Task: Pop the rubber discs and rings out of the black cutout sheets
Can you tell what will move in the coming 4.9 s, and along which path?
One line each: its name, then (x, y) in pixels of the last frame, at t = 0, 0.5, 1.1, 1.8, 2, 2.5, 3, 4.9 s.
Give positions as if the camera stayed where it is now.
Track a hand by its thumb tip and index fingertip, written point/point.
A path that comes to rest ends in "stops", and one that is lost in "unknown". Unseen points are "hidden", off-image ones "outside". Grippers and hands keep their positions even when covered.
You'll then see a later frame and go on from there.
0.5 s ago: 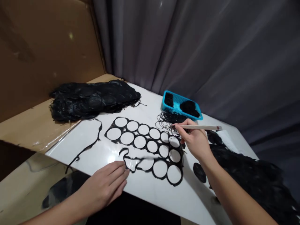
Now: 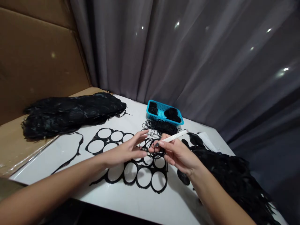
white pen-shaped tool: (173, 137) (183, 143) (181, 143) (171, 126) (179, 109) (192, 111) (247, 156) (228, 164)
black rubber sheet with empty holes: (127, 157) (127, 157) (127, 157) (127, 157) (127, 157) (131, 161) (182, 155) hidden
bunch of thin black rubber rings: (155, 148) (163, 148) (160, 149) (152, 132) (164, 115) hidden hidden hidden
left hand: (148, 155)/(151, 133) (158, 146)/(163, 143) (151, 135)/(160, 142) (146, 133)/(146, 127) (142, 140)/(146, 134) (130, 159)/(132, 158) (153, 164)/(156, 153) (103, 107)/(101, 106)
right hand: (160, 142)/(163, 145) (172, 145)/(173, 147) (171, 147)/(172, 149) (157, 129)/(162, 131) (165, 112)/(169, 114) (177, 114)/(178, 115) (217, 153)/(219, 159) (213, 155)/(213, 158)

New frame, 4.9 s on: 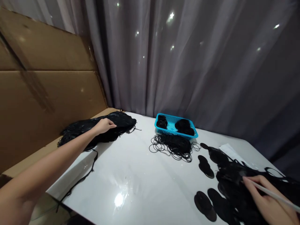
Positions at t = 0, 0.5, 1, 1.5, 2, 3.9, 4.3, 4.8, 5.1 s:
white pen-shaped tool: (272, 194) (214, 219) (247, 197) (191, 194) outside hidden hidden hidden hidden
black rubber sheet with discs: (107, 125) (104, 115) (137, 147) (148, 179) (161, 194) (158, 175) stops
left hand: (117, 124)/(115, 123) (105, 96)/(104, 100) (141, 114)/(138, 120) (150, 169)/(146, 158) (111, 158)/(109, 155) unknown
right hand: (243, 179)/(247, 184) (205, 200)/(204, 196) (245, 179)/(245, 182) (169, 174)/(185, 175) (240, 196)/(287, 222) unknown

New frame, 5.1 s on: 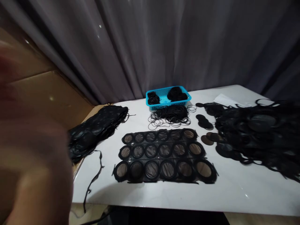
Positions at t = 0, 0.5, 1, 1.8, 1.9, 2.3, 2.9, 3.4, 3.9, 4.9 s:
white pen-shaped tool: hidden (230, 163) (228, 167) (249, 143) (239, 139) (214, 142) (214, 144) (214, 143) (209, 157) (202, 127)
thin black rubber disc: (204, 169) (204, 169) (202, 169) (223, 140) (210, 136) hidden hidden hidden hidden hidden

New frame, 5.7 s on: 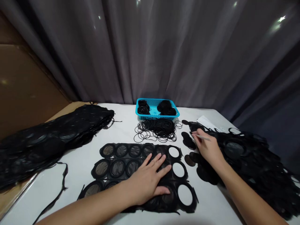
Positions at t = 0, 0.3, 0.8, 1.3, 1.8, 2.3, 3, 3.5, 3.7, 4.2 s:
white pen-shaped tool: (177, 149) (173, 149) (174, 148) (166, 160) (182, 164) (179, 166) (197, 175) (190, 196) (190, 196) (208, 170)
thin black rubber disc: (163, 168) (163, 168) (163, 168) (163, 168) (163, 168) (164, 169) (174, 168) hidden hidden hidden
thin black rubber disc: (167, 195) (167, 195) (167, 195) (167, 195) (167, 195) (167, 195) (167, 195) (168, 196) (168, 196) (187, 155)
left hand: (168, 191)/(171, 165) (158, 182)/(160, 159) (157, 183)/(160, 161) (157, 182)/(160, 160) (155, 195)/(163, 174) (152, 201)/(165, 181) outside/(170, 200) outside/(173, 211) outside/(174, 212) outside/(173, 212)

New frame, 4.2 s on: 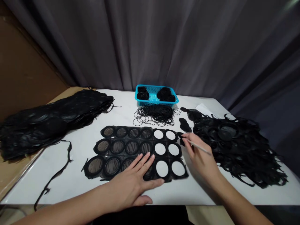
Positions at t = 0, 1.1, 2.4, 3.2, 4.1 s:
white pen-shaped tool: (198, 147) (153, 188) (158, 144) (165, 124) (155, 130)
left hand: (150, 203)/(165, 180) (131, 207)/(147, 182) (135, 177)/(145, 160) (141, 167)/(145, 150) (140, 157)/(144, 142)
right hand: (180, 143)/(176, 144) (147, 176)/(145, 183) (146, 150)/(148, 155) (155, 124)/(155, 127) (145, 134)/(148, 138)

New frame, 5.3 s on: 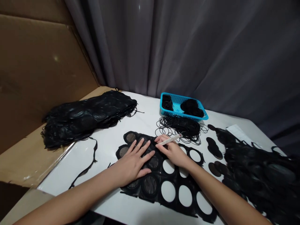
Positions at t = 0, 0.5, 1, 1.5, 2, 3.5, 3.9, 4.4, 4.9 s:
white pen-shaped tool: (170, 140) (168, 143) (191, 130) (168, 161) (162, 178) (159, 186) (181, 165) (168, 188) (159, 217)
thin black rubber disc: (154, 142) (155, 144) (174, 130) hidden hidden hidden hidden hidden hidden
thin black rubber disc: (153, 162) (153, 162) (153, 162) (153, 162) (152, 163) (154, 162) (162, 156) hidden hidden
left hand: (150, 171)/(155, 152) (150, 171)/(156, 152) (150, 172)/(155, 154) (142, 191)/(153, 172) (142, 190)/(154, 173) (141, 189)/(153, 174) (141, 200)/(152, 185) outside/(151, 202) (132, 223)/(151, 202)
right hand: (158, 144)/(160, 149) (156, 146)/(157, 150) (177, 130)/(175, 133) (155, 164)/(159, 170) (154, 169)/(151, 173) (159, 163)/(154, 166) (167, 158)/(164, 162) (153, 195)/(157, 204) (154, 196)/(148, 202)

